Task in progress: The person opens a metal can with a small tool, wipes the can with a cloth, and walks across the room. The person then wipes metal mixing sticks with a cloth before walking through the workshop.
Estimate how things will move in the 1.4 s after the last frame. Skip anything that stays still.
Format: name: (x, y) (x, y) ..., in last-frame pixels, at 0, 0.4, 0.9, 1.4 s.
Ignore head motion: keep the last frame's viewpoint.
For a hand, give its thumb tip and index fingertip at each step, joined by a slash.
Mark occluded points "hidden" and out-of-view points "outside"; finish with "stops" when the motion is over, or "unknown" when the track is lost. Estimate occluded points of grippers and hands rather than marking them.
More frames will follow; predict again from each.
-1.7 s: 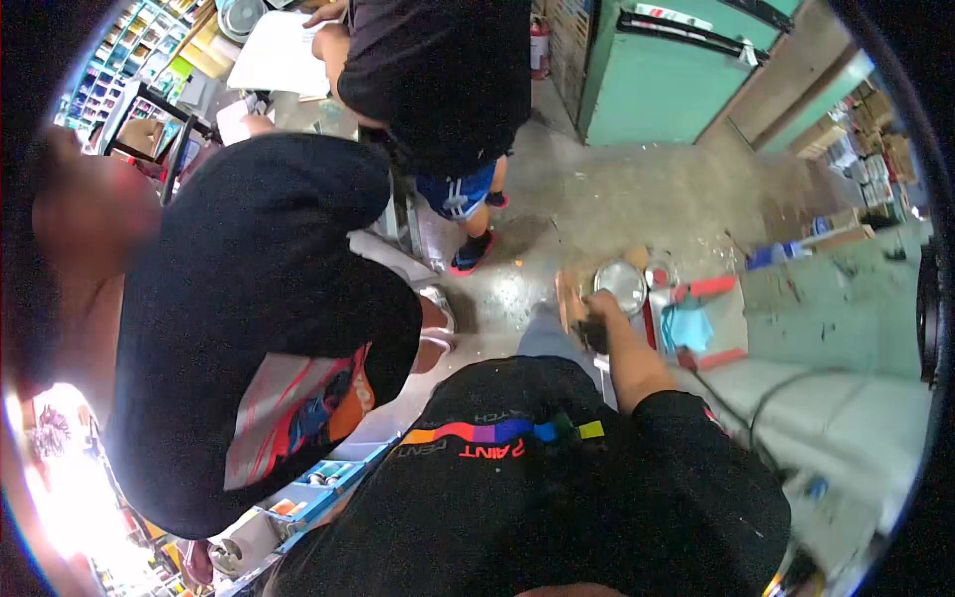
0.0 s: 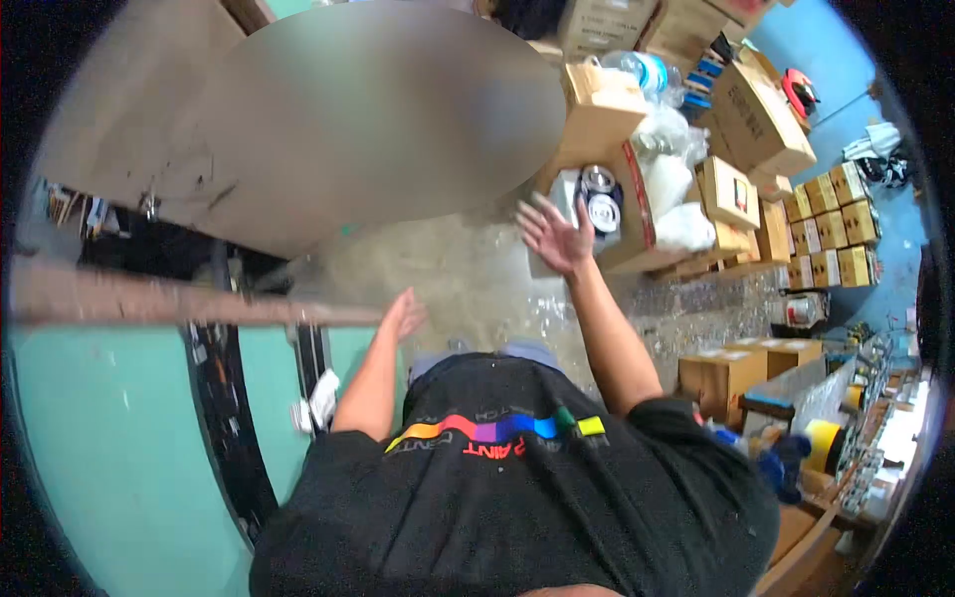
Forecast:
left hand: (410, 296)/(415, 301) (456, 66)/(452, 65) (395, 13)/(391, 17) outside/(387, 3)
right hand: (578, 199)/(534, 198) (545, 128)/(552, 128) (443, 5)/(444, 9) outside

